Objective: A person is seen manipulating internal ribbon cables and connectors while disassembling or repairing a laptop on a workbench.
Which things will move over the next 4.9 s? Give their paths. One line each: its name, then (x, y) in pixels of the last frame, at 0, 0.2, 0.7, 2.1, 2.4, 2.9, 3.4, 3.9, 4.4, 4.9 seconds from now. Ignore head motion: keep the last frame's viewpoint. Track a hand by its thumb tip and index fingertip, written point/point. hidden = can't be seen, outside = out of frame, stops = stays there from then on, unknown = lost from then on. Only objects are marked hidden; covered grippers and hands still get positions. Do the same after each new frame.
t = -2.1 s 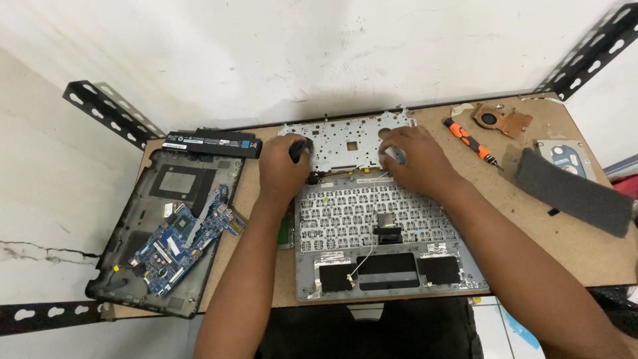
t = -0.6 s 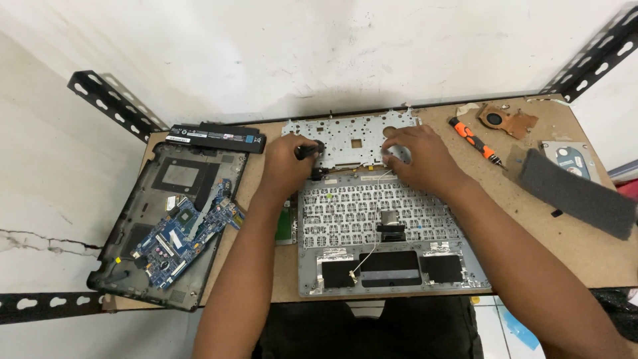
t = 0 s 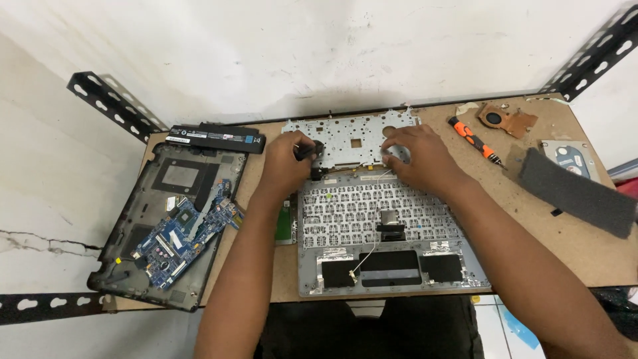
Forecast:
small black cleaning sponge: (307, 151) (299, 146) (294, 147) (297, 145) (309, 146) (309, 145) (311, 148) (316, 148) (290, 140) (299, 138)
left hand: (311, 156)/(313, 149) (300, 148)/(304, 147) (299, 151)/(299, 145) (302, 148)/(306, 143) (312, 149)/(314, 140) (310, 144)/(312, 141) (314, 147)/(318, 143) (318, 146)/(322, 145) (287, 142)/(291, 145) (300, 143)/(299, 136)

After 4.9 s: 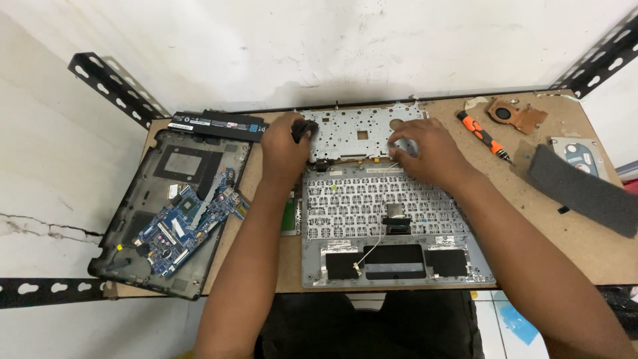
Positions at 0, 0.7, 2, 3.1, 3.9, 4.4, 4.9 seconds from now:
small black cleaning sponge: (303, 129) (297, 116) (326, 129) (352, 132) (360, 133) (352, 128) (330, 123)
left hand: (304, 133)/(303, 126) (289, 125)/(293, 126) (323, 136)/(326, 127) (345, 144)/(349, 136) (369, 152)/(357, 137) (367, 147)/(351, 133) (346, 133)/(330, 128)

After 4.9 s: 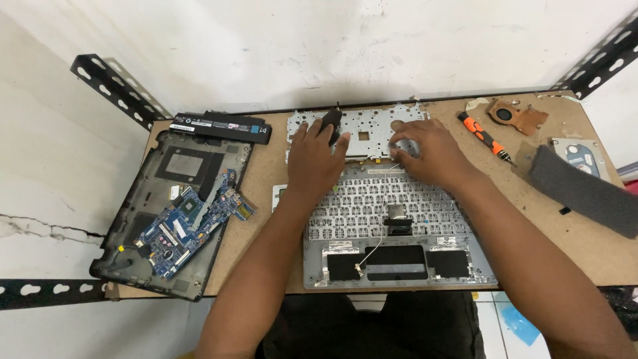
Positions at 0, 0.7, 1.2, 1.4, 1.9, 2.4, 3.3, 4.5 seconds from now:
small black cleaning sponge: (331, 124) (324, 120) (360, 134) (338, 125) (345, 129) (346, 131) (347, 134) hidden
left hand: (347, 133)/(331, 129) (343, 136)/(324, 128) (367, 147)/(359, 139) (354, 135)/(338, 132) (358, 138)/(346, 135) (357, 139)/(347, 139) (354, 145)/(347, 141) (312, 145)/(307, 140)
right hand: (391, 153)/(388, 141) (391, 152)/(388, 141) (390, 152)/(388, 141) (392, 152)/(389, 141) (392, 153)/(389, 143) (394, 153)/(392, 145) (396, 154)/(394, 149) (348, 108)/(341, 104)

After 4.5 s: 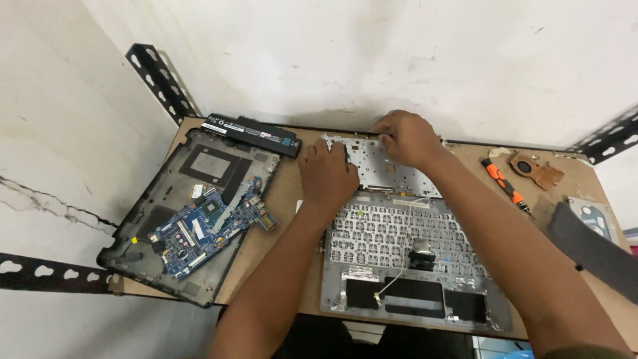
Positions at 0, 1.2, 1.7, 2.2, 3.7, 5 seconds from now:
left hand: (345, 166)/(340, 161) (351, 166)/(343, 156) (351, 165)/(345, 156) (352, 166)/(343, 154) (347, 166)/(343, 164) (390, 184)/(405, 166)
right hand: (382, 135)/(375, 131) (374, 136)/(370, 134) (374, 138)/(371, 137) (375, 140)/(372, 141) (381, 155)/(370, 142) (399, 184)/(399, 166)

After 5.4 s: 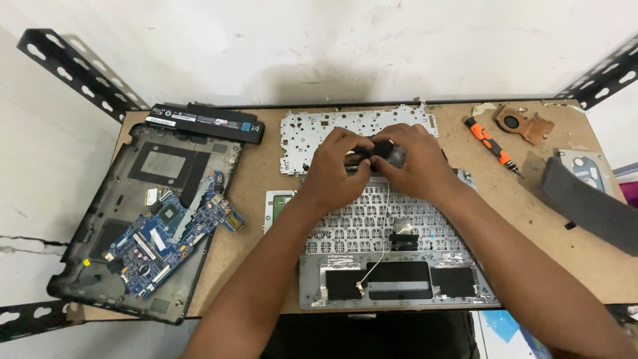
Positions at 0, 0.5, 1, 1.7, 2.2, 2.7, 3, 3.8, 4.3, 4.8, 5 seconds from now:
small black cleaning sponge: (382, 152) (398, 145) (399, 146) (407, 147) (408, 150) (411, 149) (408, 149) (402, 147) stops
left hand: (365, 162)/(374, 146) (359, 157)/(368, 148) (359, 159)/(363, 150) (355, 156)/(355, 147) stops
right hand: (372, 160)/(369, 142) (393, 150)/(390, 136) (409, 157)/(398, 139) (418, 156)/(407, 142) (420, 155)/(408, 145) (423, 151)/(411, 143) (399, 159)/(401, 147) (389, 158)/(401, 145) stops

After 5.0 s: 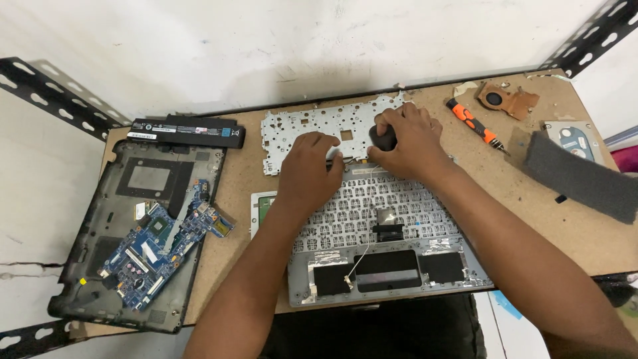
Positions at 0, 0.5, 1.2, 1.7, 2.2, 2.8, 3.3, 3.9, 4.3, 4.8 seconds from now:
small black cleaning sponge: (383, 138) (397, 126) (388, 137) (400, 123) (402, 125) (397, 132) (399, 134) (399, 139) (401, 134) (410, 129)
right hand: (369, 148)/(383, 136) (394, 135)/(399, 125) (393, 140)/(383, 127) (402, 127)/(394, 114) (407, 122)/(401, 113) (400, 125)/(389, 115) (403, 130)/(394, 125) (386, 142)/(396, 140) (397, 139)/(392, 131) (415, 138)/(392, 117)

